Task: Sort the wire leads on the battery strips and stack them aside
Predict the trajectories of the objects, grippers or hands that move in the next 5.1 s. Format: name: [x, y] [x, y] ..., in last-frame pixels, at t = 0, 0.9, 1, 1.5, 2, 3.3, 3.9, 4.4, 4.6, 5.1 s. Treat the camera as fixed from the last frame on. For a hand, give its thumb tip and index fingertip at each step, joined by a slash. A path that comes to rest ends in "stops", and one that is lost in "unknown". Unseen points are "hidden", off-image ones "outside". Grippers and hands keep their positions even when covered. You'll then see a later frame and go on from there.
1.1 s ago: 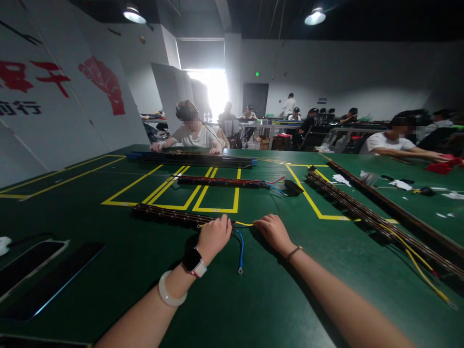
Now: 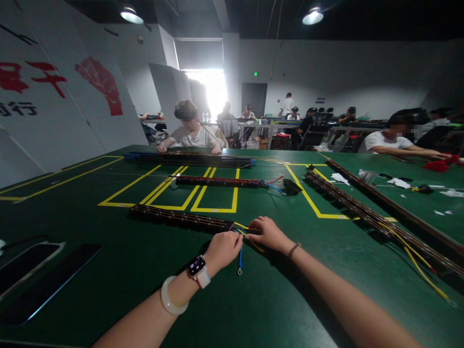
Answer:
left hand: [243, 237]/[240, 246] [247, 232]/[247, 242] [247, 233]/[247, 241] [245, 229]/[247, 241] [245, 232]/[250, 241] [248, 235]/[249, 242] [245, 233]/[246, 240] [244, 238]/[236, 250] [238, 228]/[234, 233] [238, 228]/[240, 223]
right hand: [247, 237]/[250, 230] [246, 244]/[241, 239] [246, 245]/[242, 241] [256, 229]/[256, 226] [252, 227]/[253, 223] [218, 221]/[219, 223] [249, 226]/[245, 221] [256, 229]/[250, 227] stops

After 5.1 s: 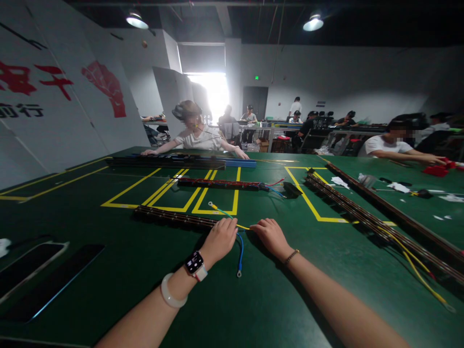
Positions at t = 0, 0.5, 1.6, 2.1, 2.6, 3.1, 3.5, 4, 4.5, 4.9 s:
left hand: [239, 230]/[241, 226] [249, 250]/[255, 248] [248, 238]/[247, 245] [246, 235]/[247, 244] [244, 231]/[244, 242] [244, 231]/[246, 243] [244, 233]/[247, 244] [243, 230]/[244, 239] [245, 236]/[246, 242] [242, 238]/[248, 244]
right hand: [255, 231]/[250, 230] [256, 231]/[252, 231] [247, 240]/[246, 239] [250, 240]/[246, 242] [244, 249]/[241, 237] [259, 231]/[259, 232] [256, 230]/[255, 229] [247, 246]/[238, 244] [233, 224]/[228, 221] [218, 223]/[217, 222]

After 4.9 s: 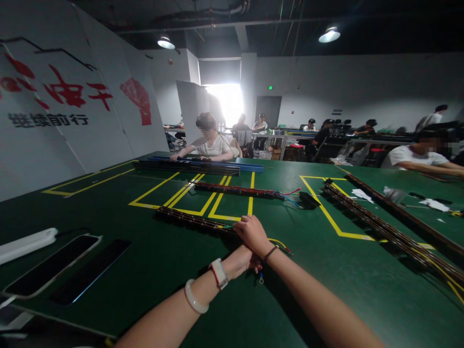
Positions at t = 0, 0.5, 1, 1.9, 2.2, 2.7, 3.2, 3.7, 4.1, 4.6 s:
left hand: [258, 246]/[264, 253] [262, 246]/[262, 251] [261, 243]/[258, 258] [254, 235]/[249, 235] [249, 233]/[246, 235] [263, 252]/[268, 247] [266, 254]/[272, 255] [277, 296]/[270, 301] [274, 286]/[266, 290] [274, 283]/[264, 284]
right hand: [234, 228]/[233, 228] [268, 239]/[265, 234] [269, 241]/[266, 241] [269, 240]/[266, 241] [269, 240]/[266, 241] [269, 240]/[267, 242] [269, 240]/[267, 241] [263, 251]/[265, 249] [265, 242]/[263, 239] [235, 239]/[241, 229]

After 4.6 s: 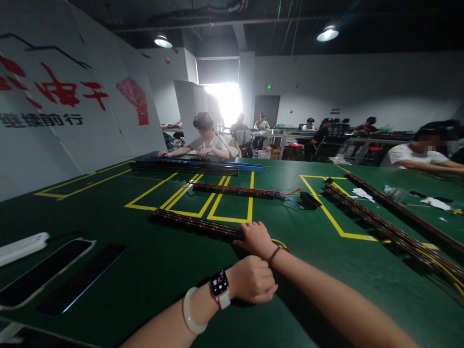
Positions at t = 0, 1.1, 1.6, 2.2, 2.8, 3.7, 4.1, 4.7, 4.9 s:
dark battery strip with colored wire leads: [203, 225] [225, 194] stops
dark battery strip with yellow and red leads: [386, 232] [386, 232] [386, 232] [408, 243] [378, 216] [206, 234] [210, 236] [206, 232] [204, 231]
left hand: [276, 289]/[266, 289] [274, 285]/[264, 285] [273, 280]/[266, 282] [272, 272]/[264, 276] [279, 291]/[269, 290] [279, 297]/[271, 299] [278, 269]/[276, 289] [271, 253]/[278, 266] [265, 248]/[274, 254]
right hand: [235, 242]/[242, 231] [253, 200]/[258, 192] [340, 219]/[345, 211] [378, 234]/[394, 240] [379, 221]/[386, 222] [229, 247]/[233, 233] [263, 255]/[260, 241] [262, 246]/[263, 249] [261, 242]/[261, 248]

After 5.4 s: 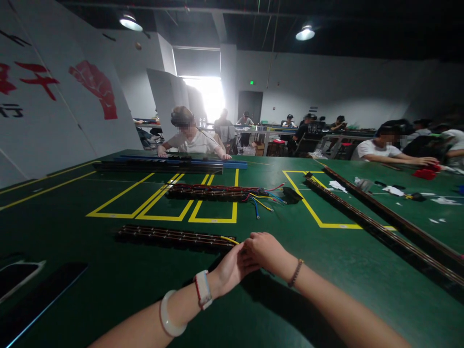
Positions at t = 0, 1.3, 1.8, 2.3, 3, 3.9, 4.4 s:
left hand: [246, 243]/[252, 248] [243, 254]/[242, 266] [248, 257]/[247, 265] [250, 262]/[247, 273] [252, 262]/[249, 274] [248, 248]/[250, 265] [243, 246]/[247, 258]
right hand: [249, 249]/[250, 252] [249, 235]/[245, 231] [244, 252]/[240, 229] [244, 250]/[241, 233] [245, 245]/[241, 234] [243, 246]/[243, 237] [246, 246]/[242, 240]

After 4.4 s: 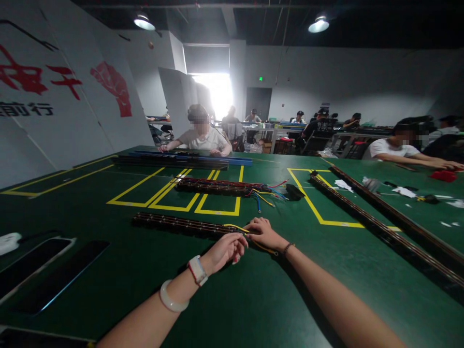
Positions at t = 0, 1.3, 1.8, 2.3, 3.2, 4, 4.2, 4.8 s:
left hand: [242, 234]/[246, 245] [243, 234]/[251, 242] [244, 237]/[251, 243] [246, 239]/[250, 244] [247, 244]/[248, 245] stops

